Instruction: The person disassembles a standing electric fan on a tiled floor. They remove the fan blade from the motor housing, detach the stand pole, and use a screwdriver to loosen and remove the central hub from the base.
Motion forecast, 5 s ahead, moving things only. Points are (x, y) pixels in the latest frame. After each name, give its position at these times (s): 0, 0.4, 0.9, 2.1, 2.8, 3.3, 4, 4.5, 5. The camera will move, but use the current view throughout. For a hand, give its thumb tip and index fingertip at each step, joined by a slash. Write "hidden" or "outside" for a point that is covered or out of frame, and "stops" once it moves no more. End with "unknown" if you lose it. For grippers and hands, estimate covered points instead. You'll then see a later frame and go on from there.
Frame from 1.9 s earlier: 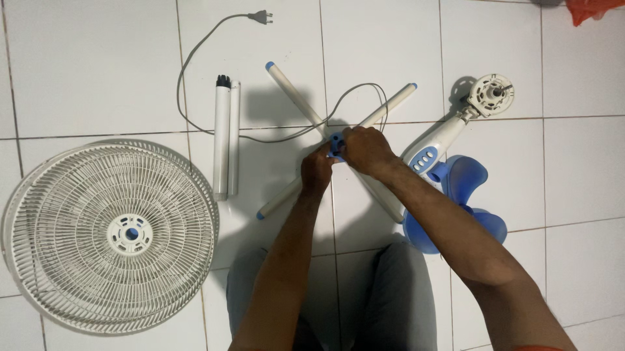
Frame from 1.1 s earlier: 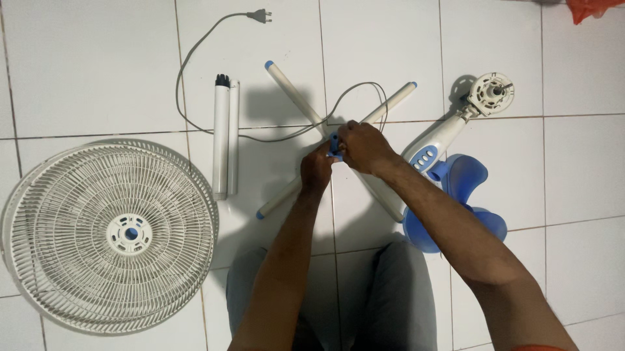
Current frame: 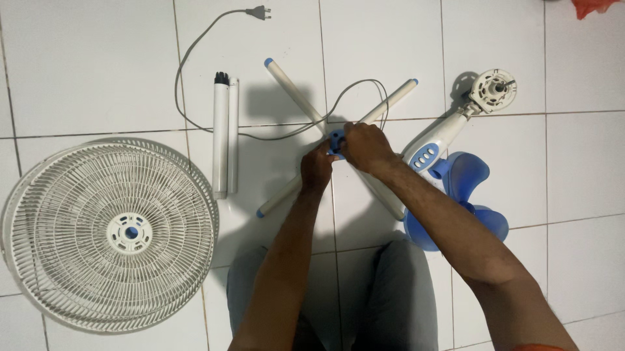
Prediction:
red-handled screwdriver: (343, 143) (354, 136) (364, 129) (374, 129) (362, 133) (353, 136) (352, 136) (351, 140) (348, 140)
right hand: (343, 144)/(353, 137) (349, 143)/(360, 136) (365, 133)/(373, 128) (382, 131)/(388, 131) (359, 138)/(369, 134) (352, 138)/(361, 139) (347, 137)/(363, 138) (352, 140)/(367, 145) (345, 142)/(362, 144)

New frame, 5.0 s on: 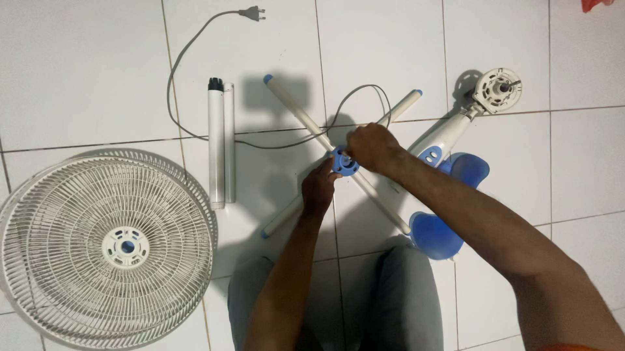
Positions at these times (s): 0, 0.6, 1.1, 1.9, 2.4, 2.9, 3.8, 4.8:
right hand: (346, 153)/(363, 154) (353, 154)/(365, 154) (347, 162)/(355, 157) (355, 157)/(362, 152) (358, 156)/(366, 157) (354, 145)/(369, 158) (361, 151)/(366, 151) (351, 149)/(365, 153)

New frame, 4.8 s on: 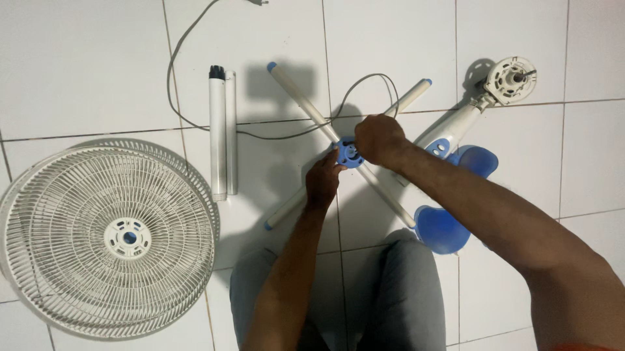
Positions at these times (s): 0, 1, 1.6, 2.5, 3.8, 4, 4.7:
red-handled screwdriver: (356, 148) (349, 144) (350, 146) (354, 144) (378, 144) (377, 144) (367, 142)
right hand: (356, 141)/(371, 146) (350, 152)/(351, 137) (353, 149)/(359, 137) (354, 141)/(362, 134) (375, 145)/(386, 146) (374, 144)/(386, 145) (369, 146)/(372, 143)

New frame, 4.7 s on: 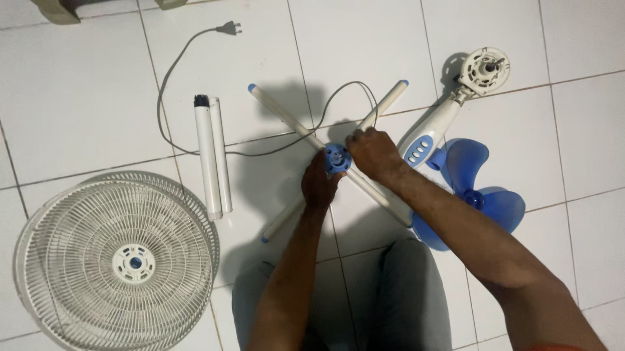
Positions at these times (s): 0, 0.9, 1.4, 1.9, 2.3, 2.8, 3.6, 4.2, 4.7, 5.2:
right hand: (354, 148)/(357, 145) (360, 148)/(367, 143) (358, 149)/(369, 146) (359, 150)/(370, 150) (359, 150)/(370, 151) (359, 150)/(369, 148) (354, 149)/(358, 144) (354, 146)/(362, 144) (360, 145)/(370, 145) (362, 147)/(372, 147)

